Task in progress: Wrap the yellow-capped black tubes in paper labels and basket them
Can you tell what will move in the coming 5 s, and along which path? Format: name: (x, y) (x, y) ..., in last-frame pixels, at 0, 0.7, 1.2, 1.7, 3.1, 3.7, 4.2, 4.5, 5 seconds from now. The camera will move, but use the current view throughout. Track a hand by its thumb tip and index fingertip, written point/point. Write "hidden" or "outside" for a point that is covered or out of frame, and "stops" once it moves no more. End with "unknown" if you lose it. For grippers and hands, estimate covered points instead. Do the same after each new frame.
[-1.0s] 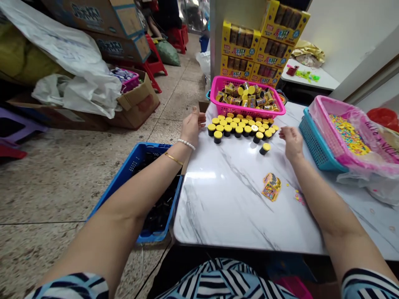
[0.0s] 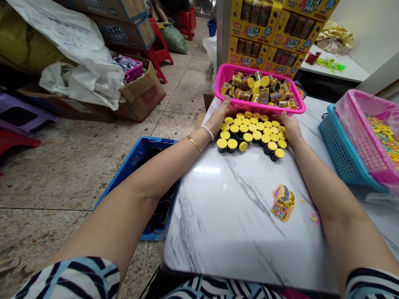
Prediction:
cluster of yellow-capped black tubes: (251, 133) (251, 136) (250, 143) (249, 157) (251, 162) stops
yellow-capped black tube: (277, 154) (281, 159) (284, 168) (272, 190) (272, 213) stops
colorful paper label: hidden hidden hidden hidden (289, 223) (293, 240) (254, 279) (249, 272) (227, 284)
left hand: (227, 94)/(234, 107) (237, 97)/(243, 104) (235, 101)/(243, 111) unknown
right hand: (282, 113)/(271, 119) (272, 115)/(261, 116) (263, 128)/(256, 122) (259, 145)/(252, 134) (294, 222)/(293, 223) (297, 253)/(296, 250) (253, 276)/(251, 261) (250, 267)/(245, 269) (230, 280)/(226, 280)

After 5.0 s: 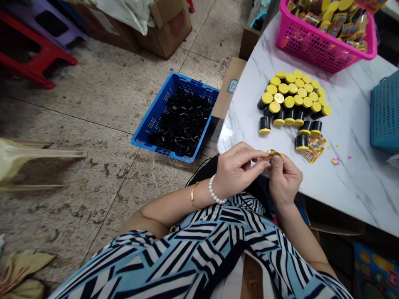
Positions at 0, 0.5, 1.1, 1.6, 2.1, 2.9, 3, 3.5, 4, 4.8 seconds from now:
yellow-capped black tube: (265, 125) (265, 125) (262, 128) (288, 145) (287, 144) (285, 143) (285, 144) (295, 150) (284, 141) (284, 139)
colorful paper label: (273, 155) (262, 152) (249, 134) (266, 133) (272, 136) (273, 137) (274, 138) (284, 140) (281, 138) (284, 135)
left hand: (267, 163)/(269, 156) (262, 159)/(259, 155) (249, 133)/(241, 136) (271, 131)/(263, 133) (274, 131)/(263, 132) (276, 133)/(265, 138) (277, 133)/(267, 138) (279, 147)/(275, 121) (292, 141)/(291, 128) (297, 127)/(283, 136)
right hand: (273, 157)/(265, 162) (258, 158)/(256, 163) (258, 135)/(259, 132) (289, 149)/(294, 135) (289, 145)/(290, 135) (289, 142)/(292, 138) (286, 144)/(292, 137) (289, 153)/(300, 143) (281, 153)/(293, 139) (287, 142)/(293, 135)

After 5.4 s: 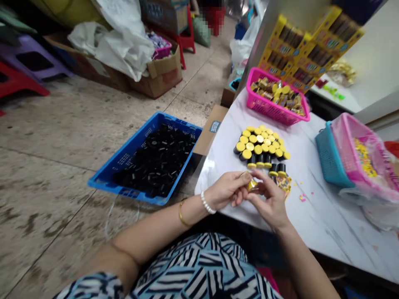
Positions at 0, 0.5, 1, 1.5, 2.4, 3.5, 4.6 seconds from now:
yellow-capped black tube: (251, 184) (270, 145) hidden hidden hidden hidden hidden
yellow-capped black tube: (274, 181) (274, 181) (274, 181) (265, 194) (267, 195) (264, 192) (262, 200)
colorful paper label: (251, 182) (268, 145) hidden hidden hidden hidden hidden
colorful paper label: hidden hidden hidden hidden (256, 205) (238, 195) (238, 168)
left hand: (253, 173)/(251, 185) (245, 168)/(250, 171) (254, 180)/(253, 182) (259, 200)/(258, 192) (256, 200)/(251, 207) (238, 196)/(234, 197) (233, 166)/(232, 166)
right hand: (249, 190)/(252, 171) (273, 149)/(269, 140) (282, 155)/(289, 160) (264, 199)/(268, 187) (260, 207)/(262, 198) (258, 196)/(265, 185) (261, 193)/(259, 191)

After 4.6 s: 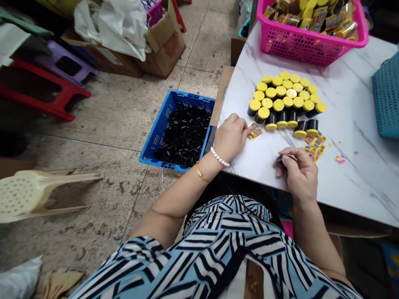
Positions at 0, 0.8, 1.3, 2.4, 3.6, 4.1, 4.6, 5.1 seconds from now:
yellow-capped black tube: (284, 162) (289, 176) (281, 164) (276, 166) (289, 157) stops
colorful paper label: (254, 130) (270, 174) (277, 149) (263, 153) (272, 151) (271, 150) (269, 148) (275, 149)
left hand: (248, 129)/(247, 130) (271, 168)/(272, 171) (261, 151)/(259, 155) (265, 155)/(258, 153) (276, 145)/(271, 150) (274, 144)/(266, 148) (273, 144)/(264, 145) (273, 145)/(272, 148)
right hand: (283, 154)/(280, 153) (276, 167)/(272, 170) (276, 150)/(275, 159) (262, 160)/(261, 161) (286, 161)/(292, 148) (286, 159)/(292, 148) (291, 156)/(295, 144) (284, 157)/(291, 147)

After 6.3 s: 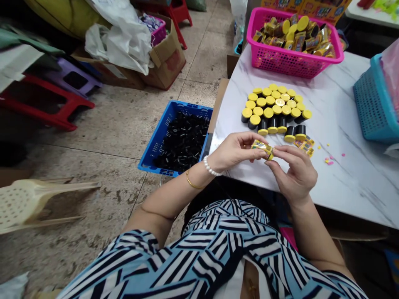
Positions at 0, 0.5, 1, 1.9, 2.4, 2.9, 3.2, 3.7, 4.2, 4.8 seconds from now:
yellow-capped black tube: (264, 151) (265, 151) (280, 146) (267, 149) (268, 148) (319, 45) (296, 43) hidden hidden hidden
colorful paper label: (261, 149) (262, 147) (278, 142) (266, 148) (266, 148) (318, 45) (294, 43) hidden hidden hidden
colorful paper label: hidden hidden hidden hidden hidden hidden hidden hidden (298, 157) (283, 154)
left hand: (269, 154)/(268, 146) (267, 149)/(264, 146) (281, 137)/(276, 143) (277, 137)/(266, 152) (273, 135)/(269, 151) (275, 149)/(269, 155) (280, 149)/(270, 155) (275, 151)/(270, 153) (281, 166)/(275, 167) (283, 159)/(276, 160)
right hand: (267, 163)/(274, 152) (263, 160)/(270, 149) (281, 152)/(286, 146) (272, 153)/(274, 150) (267, 156)/(267, 140) (315, 45)/(322, 46) (304, 37)/(306, 36) (308, 113)/(306, 111) (299, 159)/(298, 158) (282, 164)/(285, 156)

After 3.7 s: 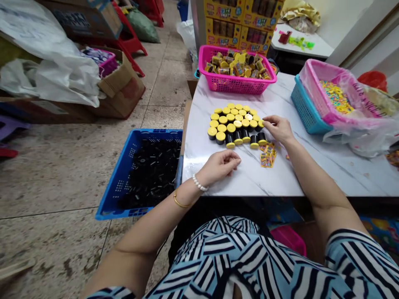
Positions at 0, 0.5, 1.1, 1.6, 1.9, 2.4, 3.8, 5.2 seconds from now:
yellow-capped black tube: (254, 141) (254, 141) (254, 141) (254, 141) (254, 141) (254, 141) (243, 162) (242, 168)
colorful paper label: hidden (266, 159) (249, 162) (245, 165) (242, 168) (239, 170) (228, 162) (227, 164)
left hand: (243, 161)/(240, 163) (251, 172)/(248, 174) (249, 166)/(244, 168) (233, 170)/(234, 171) (235, 170)/(238, 167) (234, 171)/(234, 168) (226, 159)/(226, 160) (236, 176)/(236, 159)
right hand: (264, 122)/(262, 120) (267, 161)/(266, 161) (251, 170)/(251, 163) unknown

